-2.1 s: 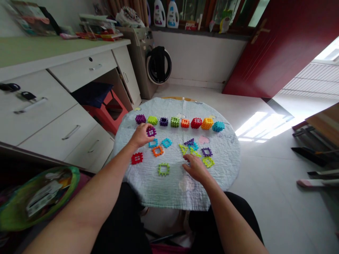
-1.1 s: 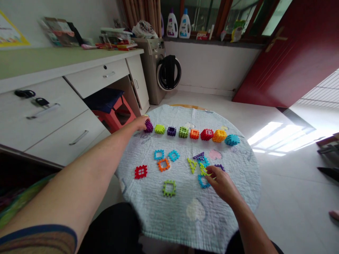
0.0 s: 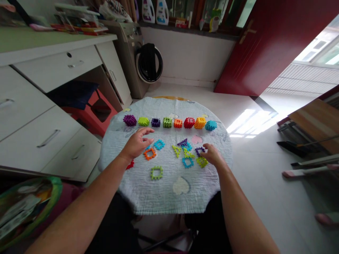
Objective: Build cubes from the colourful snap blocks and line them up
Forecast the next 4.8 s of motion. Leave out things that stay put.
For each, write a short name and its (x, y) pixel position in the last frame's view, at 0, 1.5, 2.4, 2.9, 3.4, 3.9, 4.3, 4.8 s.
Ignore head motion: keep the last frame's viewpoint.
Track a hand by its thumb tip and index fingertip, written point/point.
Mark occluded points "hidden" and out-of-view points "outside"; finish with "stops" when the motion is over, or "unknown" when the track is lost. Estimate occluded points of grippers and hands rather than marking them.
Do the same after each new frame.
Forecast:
dark purple square tile: (200, 151) (191, 149) (154, 120) stops
left hand: (153, 140)/(154, 132) (144, 138)/(144, 135) (138, 140)/(140, 137) (140, 141)/(142, 137) (141, 142)/(144, 138) (144, 144)/(146, 141) stops
right hand: (201, 153)/(202, 147) (188, 153)/(188, 144) (156, 122)/(154, 119) (155, 123)/(153, 119) (175, 124)/(175, 117) (196, 155)/(194, 149) (187, 146)/(183, 140) (187, 147)/(185, 142)

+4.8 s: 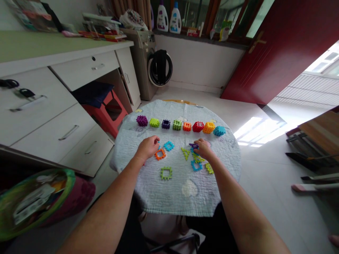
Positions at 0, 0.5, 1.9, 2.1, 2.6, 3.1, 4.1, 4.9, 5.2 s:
dark purple triangle tile: (194, 146) (177, 140) (166, 122) stops
lime triangle tile: (197, 159) (197, 159) (197, 159) (197, 159) (197, 159) (196, 157) (208, 154) stops
red square tile: (141, 163) (141, 163) (141, 163) (141, 163) (141, 163) (141, 163) hidden hidden (144, 156)
left hand: (157, 144)/(160, 142) (157, 144)/(159, 142) (152, 144)/(154, 141) (155, 147)/(156, 143) (143, 154)/(147, 147) (147, 154)/(152, 149) (146, 167)/(148, 150) (143, 159)/(146, 151) (142, 165)/(145, 151)
right hand: (195, 150)/(193, 145) (180, 143)/(177, 139) (186, 132)/(185, 128) (206, 147)/(204, 142) (208, 161)/(204, 156) (196, 162)/(197, 156) (208, 169)/(212, 161) (214, 166)/(214, 159) (210, 172)/(215, 162)

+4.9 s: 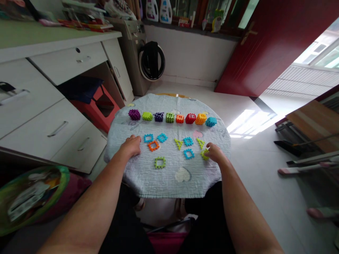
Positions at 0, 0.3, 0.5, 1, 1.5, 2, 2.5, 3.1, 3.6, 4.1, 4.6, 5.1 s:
lime triangle tile: (179, 144) (179, 144) (179, 144) (179, 144) (179, 144) (179, 144) (179, 144) (179, 144) (176, 144) (200, 138) (199, 140) (194, 135)
lime triangle tile: (201, 143) (201, 143) (201, 143) (201, 143) (201, 143) (201, 143) (201, 143) (201, 143) (201, 143) (201, 143) (200, 142) (194, 136)
lime square tile: (205, 155) (204, 154) (204, 154) (194, 149) (160, 124) (146, 115) stops
red square tile: hidden (138, 147) (138, 150) (140, 147) (140, 147) (140, 147) (140, 146) (140, 140) (142, 143) (143, 142) (142, 142) (142, 140)
left hand: (138, 151)/(141, 144) (136, 157)/(139, 143) (134, 157)/(138, 144) (137, 153)/(142, 141) (137, 155)/(139, 144) (136, 152)/(140, 143) (137, 151)/(139, 142) (137, 140)/(140, 138) (139, 146)/(141, 140) (140, 147)/(141, 142) (140, 147)/(141, 141) (139, 143)/(142, 139)
right hand: (206, 154)/(206, 148) (202, 160)/(207, 151) (204, 158)/(207, 152) (193, 154)/(192, 147) (159, 128)/(158, 120) (147, 116)/(145, 112) (148, 114)/(148, 107) (186, 143)/(185, 139) (178, 146)/(178, 144) (200, 139)/(200, 136) (198, 144)/(201, 140) (193, 138)/(193, 134)

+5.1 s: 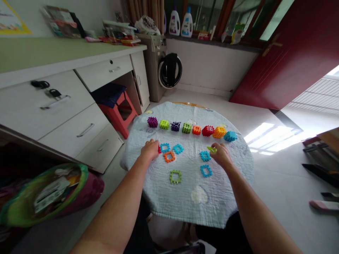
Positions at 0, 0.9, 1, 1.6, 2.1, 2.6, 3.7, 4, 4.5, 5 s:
lime triangle tile: (212, 149) (162, 121) (161, 122) (163, 122) hidden hidden hidden hidden hidden hidden
lime triangle tile: (213, 150) (162, 122) (162, 123) (163, 123) hidden hidden hidden hidden hidden hidden
green square tile: (175, 177) (175, 177) (175, 177) (175, 177) (175, 177) (175, 177) (193, 138) (188, 125) stops
right hand: (211, 152)/(210, 148) (165, 122)/(163, 119) (164, 122)/(163, 120) (179, 127)/(179, 123) (189, 177)/(186, 170) (176, 185)/(176, 174) (192, 141)/(192, 133) (188, 128)/(188, 122) (190, 129)/(190, 122) (208, 179)/(204, 168)

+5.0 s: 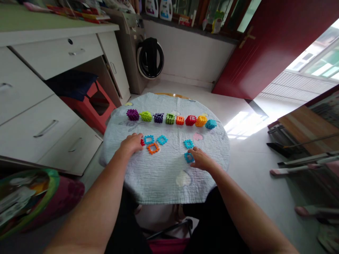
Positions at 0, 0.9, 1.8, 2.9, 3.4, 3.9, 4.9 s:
blue square tile: (189, 157) (185, 158) (189, 144) (188, 144) (189, 144) (191, 143) (211, 121)
blue square tile: (189, 144) (188, 144) (188, 142) (188, 142) (189, 143) (191, 142) (211, 122)
right hand: (191, 164)/(188, 155) (192, 152)/(188, 148) (191, 146)/(187, 141) (192, 148)/(186, 139) (191, 149)/(187, 141) (192, 147)/(190, 140) (214, 126)/(212, 119)

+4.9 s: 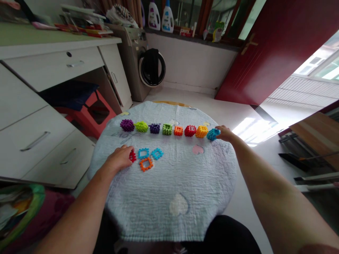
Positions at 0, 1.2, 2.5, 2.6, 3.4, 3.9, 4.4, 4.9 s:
blue square tile: (144, 153) (144, 153) (176, 154) (175, 153) (162, 155) (211, 138) (216, 132) (215, 131)
blue square tile: (157, 154) (160, 155) (164, 154) (164, 154) (163, 157) (211, 140) (216, 133) (214, 132)
left hand: (128, 161)/(134, 153) (139, 159)/(139, 153) (135, 160)/(139, 154) stops
right hand: (217, 137)/(214, 129) (160, 157)/(157, 152) (180, 159)/(174, 151) (179, 158)/(173, 150) (166, 161)/(160, 153) (209, 145)/(207, 135) (219, 135)/(218, 129) (216, 136)/(216, 127)

